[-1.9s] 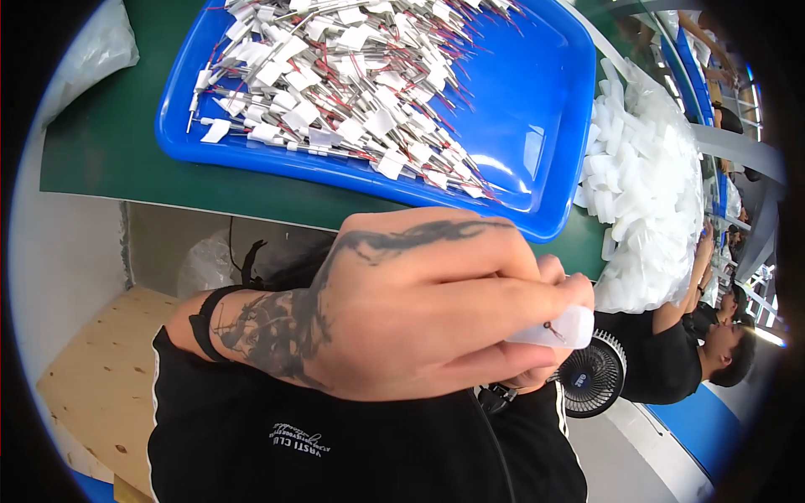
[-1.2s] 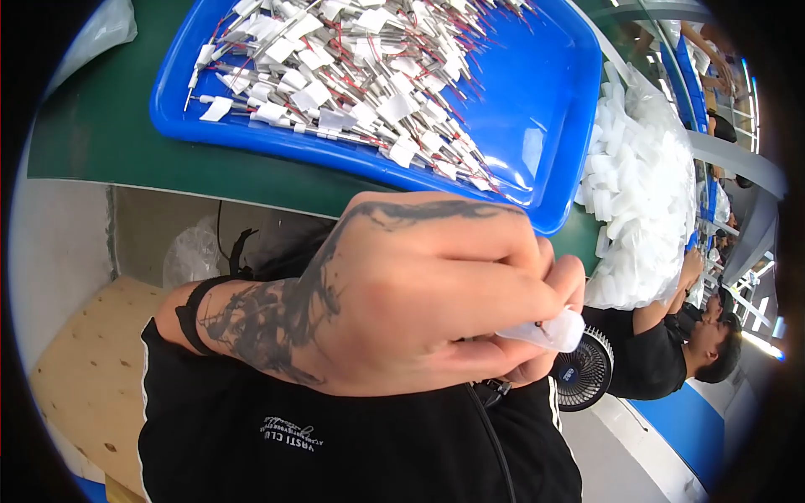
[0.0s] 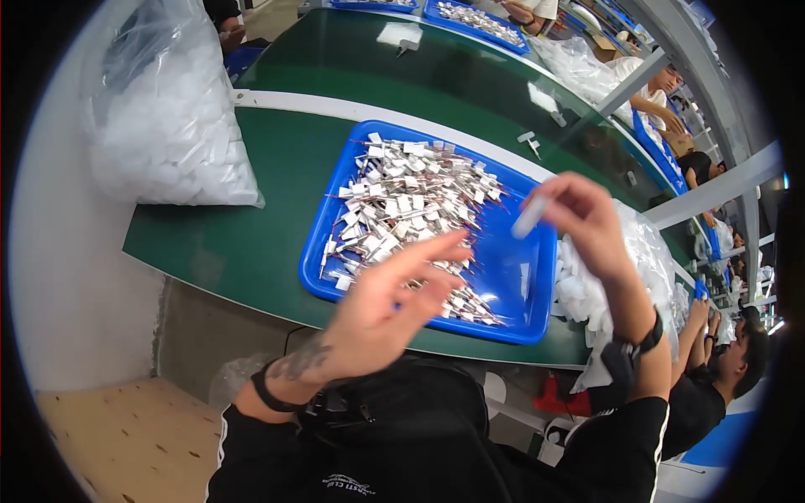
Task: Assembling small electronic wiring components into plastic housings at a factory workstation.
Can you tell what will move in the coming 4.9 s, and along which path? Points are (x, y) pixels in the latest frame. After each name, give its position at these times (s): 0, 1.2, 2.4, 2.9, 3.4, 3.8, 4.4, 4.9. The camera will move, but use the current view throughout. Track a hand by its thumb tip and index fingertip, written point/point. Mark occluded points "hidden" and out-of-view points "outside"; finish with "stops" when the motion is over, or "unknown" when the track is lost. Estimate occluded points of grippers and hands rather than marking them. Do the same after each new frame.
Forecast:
translucent white plastic housing: (528, 218) (632, 182) stops
translucent white plastic housing: hidden (417, 321) (585, 300) (573, 252) (588, 275) (580, 283) (599, 289) (598, 300)
metal component with red wire and white tag: hidden (547, 266) (620, 310) (602, 280) (606, 281) (602, 285) (604, 300) (597, 296)
left hand: (446, 285)/(457, 232) (450, 333)/(442, 308) (549, 318)/(568, 285) (553, 276)/(539, 251) (547, 312)/(555, 270) (542, 324)/(550, 284) (553, 341)/(566, 293) (573, 339)/(582, 284)
right hand: (542, 207)/(535, 196) (542, 273)/(538, 266) (595, 319)/(588, 307) (572, 305)/(584, 287) (568, 315)/(583, 290) (560, 318)/(574, 293) (559, 326)/(574, 305) (568, 332)/(575, 321)

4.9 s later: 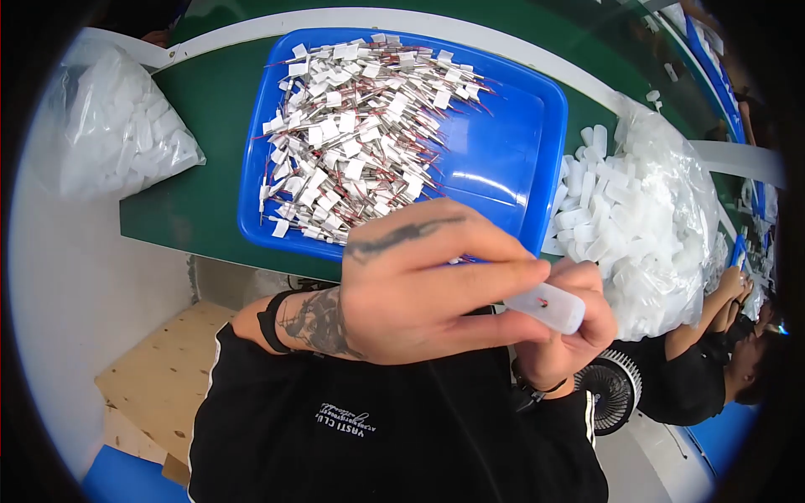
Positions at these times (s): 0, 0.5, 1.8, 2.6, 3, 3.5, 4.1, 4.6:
translucent white plastic housing: (547, 307) (543, 283) (641, 28) stops
metal component with red wire and white tag: (543, 303) hidden (641, 42) stops
translucent white plastic housing: hidden hidden (432, 214) (432, 196) (442, 230) (427, 272) (469, 227) (449, 235)
metal component with red wire and white tag: hidden hidden (450, 155) (493, 187) (489, 249) (518, 263) (541, 243) (509, 261)
left hand: (518, 328)/(537, 266) (513, 308)/(530, 261) (388, 231)/(389, 204) (468, 216)/(465, 202) (487, 265)/(478, 266) (476, 299)/(478, 273) (471, 252)/(483, 183) (476, 261)/(489, 213)
right hand: (526, 305)/(537, 295) (536, 307)/(539, 280) (444, 135)/(450, 139) (501, 208)/(498, 207) (498, 267)/(505, 223) (522, 278)/(536, 273) (546, 254)/(543, 248) (528, 272)/(546, 271)

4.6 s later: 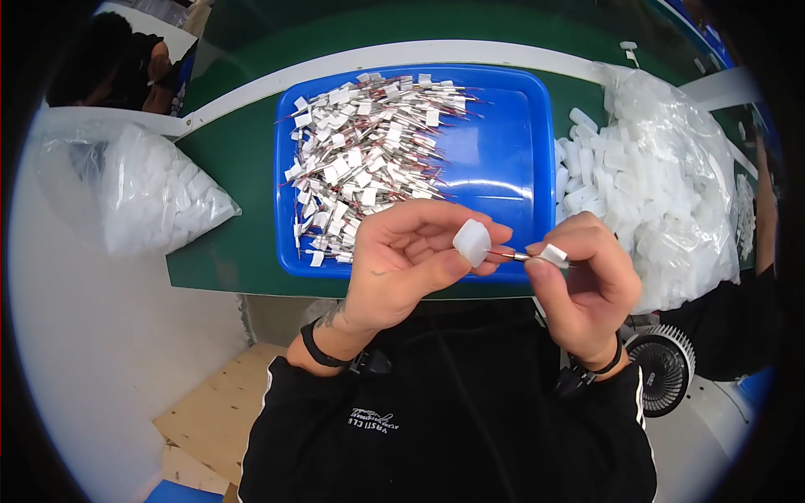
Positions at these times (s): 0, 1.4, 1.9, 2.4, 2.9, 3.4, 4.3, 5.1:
translucent white plastic housing: (472, 243) (506, 273) (517, 292) (533, 289) (512, 271) (534, 19) stops
metal component with red wire and white tag: (533, 257) (547, 292) (570, 302) (589, 207) (591, 109) (578, 31) hidden hidden
translucent white plastic housing: hidden hidden hidden hidden hidden hidden (405, 166) (414, 212)
left hand: (467, 254)/(481, 213) (497, 304)/(506, 257) (519, 334)/(512, 255) (535, 317)/(534, 269) (522, 304)/(512, 248) (272, 425)/(222, 389) (404, 189)/(389, 152) (458, 209)/(459, 191)
right hand: (529, 258)/(543, 254) (509, 282)/(527, 274) (534, 300)/(550, 287) (527, 323)/(539, 286) (540, 278)/(539, 259) (579, 110)/(582, 101) (468, 108)/(464, 95) (512, 124)/(505, 124)

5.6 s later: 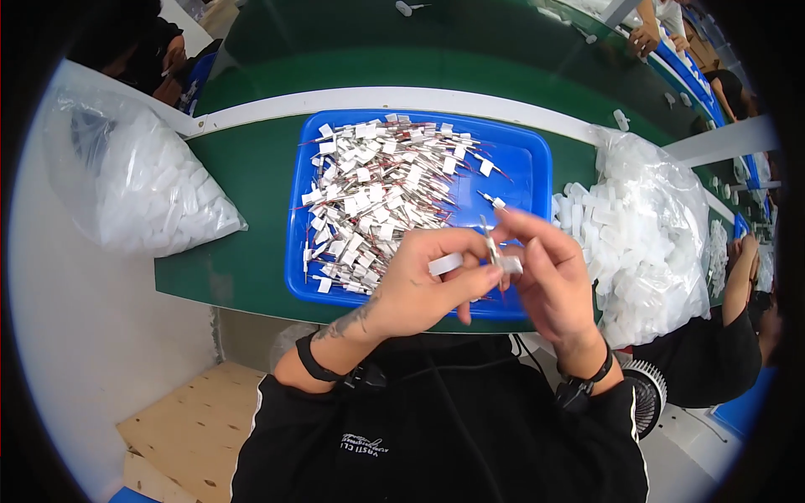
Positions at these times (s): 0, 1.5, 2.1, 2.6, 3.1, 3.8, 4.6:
translucent white plastic housing: (445, 264) (470, 273) (506, 282) (477, 276) (484, 286) (487, 299) (533, 313)
metal component with red wire and white tag: (497, 255) (565, 275) (548, 274) (523, 298) (508, 301) (505, 313) (545, 325)
left hand: (497, 272)/(492, 271) (495, 308)/(472, 252) (499, 294)/(504, 255) (473, 280)/(485, 253) (476, 300)/(490, 267) (484, 312)/(495, 281) (509, 320)/(512, 294)
right hand: (513, 261)/(499, 228) (552, 279)/(551, 271) (548, 274)/(544, 263) (523, 298)/(527, 287) (522, 303)/(525, 288) (511, 311)/(527, 295) (527, 313)/(534, 304)

